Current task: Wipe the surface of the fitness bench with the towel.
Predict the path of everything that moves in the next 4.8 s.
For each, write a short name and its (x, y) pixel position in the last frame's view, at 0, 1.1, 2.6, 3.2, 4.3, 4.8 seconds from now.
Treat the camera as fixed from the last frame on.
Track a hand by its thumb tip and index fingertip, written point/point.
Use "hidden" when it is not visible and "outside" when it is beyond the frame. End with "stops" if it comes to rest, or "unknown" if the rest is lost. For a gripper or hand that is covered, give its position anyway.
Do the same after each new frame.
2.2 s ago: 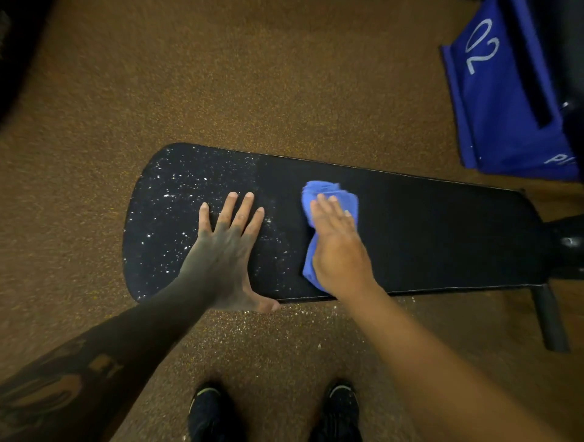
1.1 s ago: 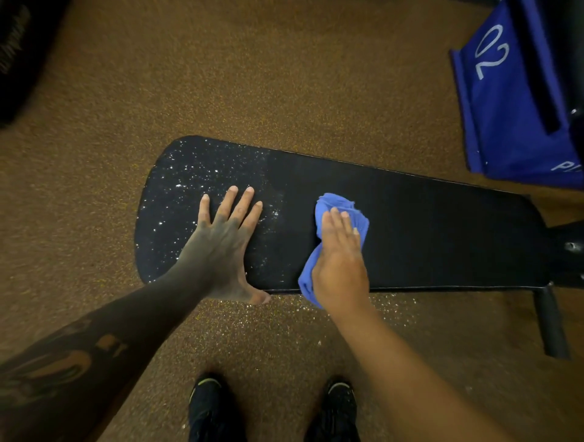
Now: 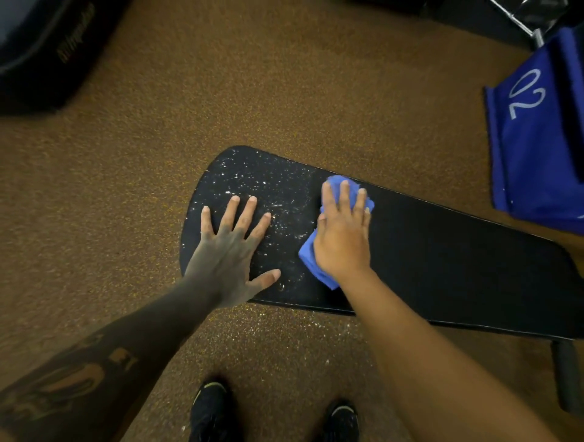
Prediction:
blue towel: (336, 228) (315, 197) (270, 200) (249, 178) (227, 189) (234, 191)
left hand: (280, 270)/(265, 211) (273, 260)/(260, 209) (236, 216)/(214, 180) (216, 207)/(191, 181) (213, 206)/(189, 183) (206, 204)/(200, 191)
right hand: (326, 215)/(329, 183) (311, 194)/(303, 169) (266, 204)/(253, 177) (252, 187)/(230, 167) (240, 195)/(208, 181) (222, 187)/(216, 153)

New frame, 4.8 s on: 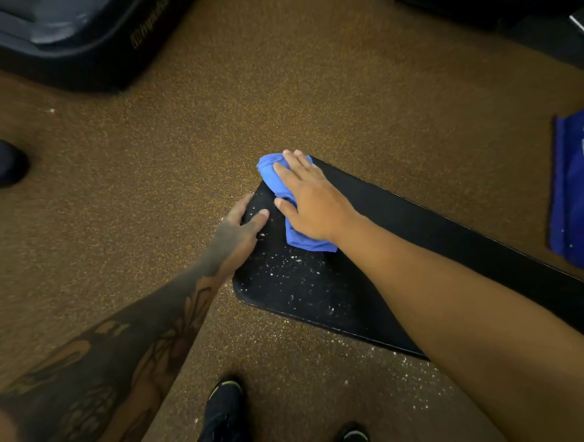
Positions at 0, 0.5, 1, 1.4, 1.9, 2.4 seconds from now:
blue towel: (293, 200) (305, 193) (277, 217) (287, 244) (294, 228) (260, 234)
left hand: (264, 210)/(258, 195) (244, 213)/(265, 207) (246, 211)/(265, 203) (248, 213)/(271, 208) (240, 209)/(269, 212) (205, 204)/(259, 210)
right hand: (283, 195)/(282, 160) (309, 189)/(296, 171) (287, 219)/(260, 194) (301, 250)/(270, 225) (306, 225)/(287, 197) (271, 234)/(242, 221)

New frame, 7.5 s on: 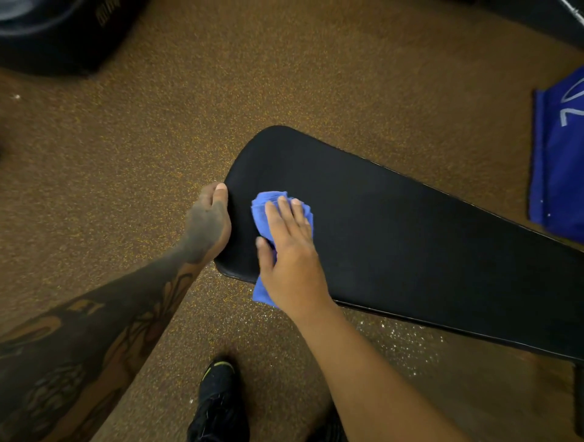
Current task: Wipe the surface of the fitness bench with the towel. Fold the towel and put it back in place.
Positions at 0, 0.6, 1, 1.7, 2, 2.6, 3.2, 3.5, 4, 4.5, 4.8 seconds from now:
blue towel: (277, 238) (286, 246) (290, 220) (301, 177) (310, 170) (360, 155) outside outside outside outside outside
left hand: (219, 191)/(217, 186) (286, 214)/(265, 203) (286, 162)/(276, 166) (273, 150)/(280, 137) (287, 148)/(286, 130) (326, 158)/(331, 118) outside outside outside outside outside
right hand: (265, 239)/(273, 205) (290, 251)/(301, 261) (294, 235)/(307, 229) (347, 201)/(346, 193) (340, 197)/(339, 186) (406, 181)/(404, 146) outside outside outside outside outside

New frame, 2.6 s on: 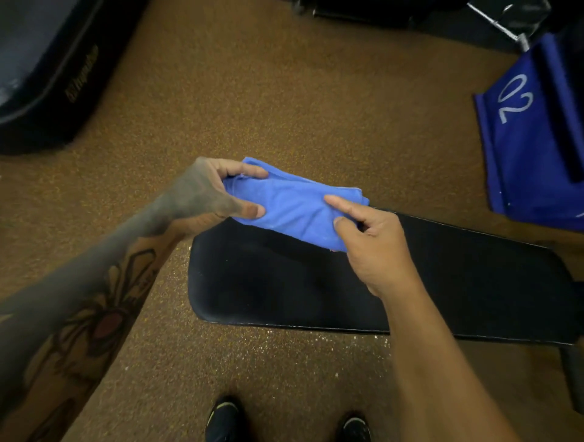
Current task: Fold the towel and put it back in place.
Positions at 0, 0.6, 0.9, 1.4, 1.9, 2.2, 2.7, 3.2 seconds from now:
blue towel: (295, 207) (549, 170) outside outside outside outside outside outside
left hand: (265, 216)/(267, 179) (495, 174)/(508, 108) outside outside outside outside outside outside
right hand: (338, 220)/(327, 195) (578, 223)/outside outside outside outside outside outside outside

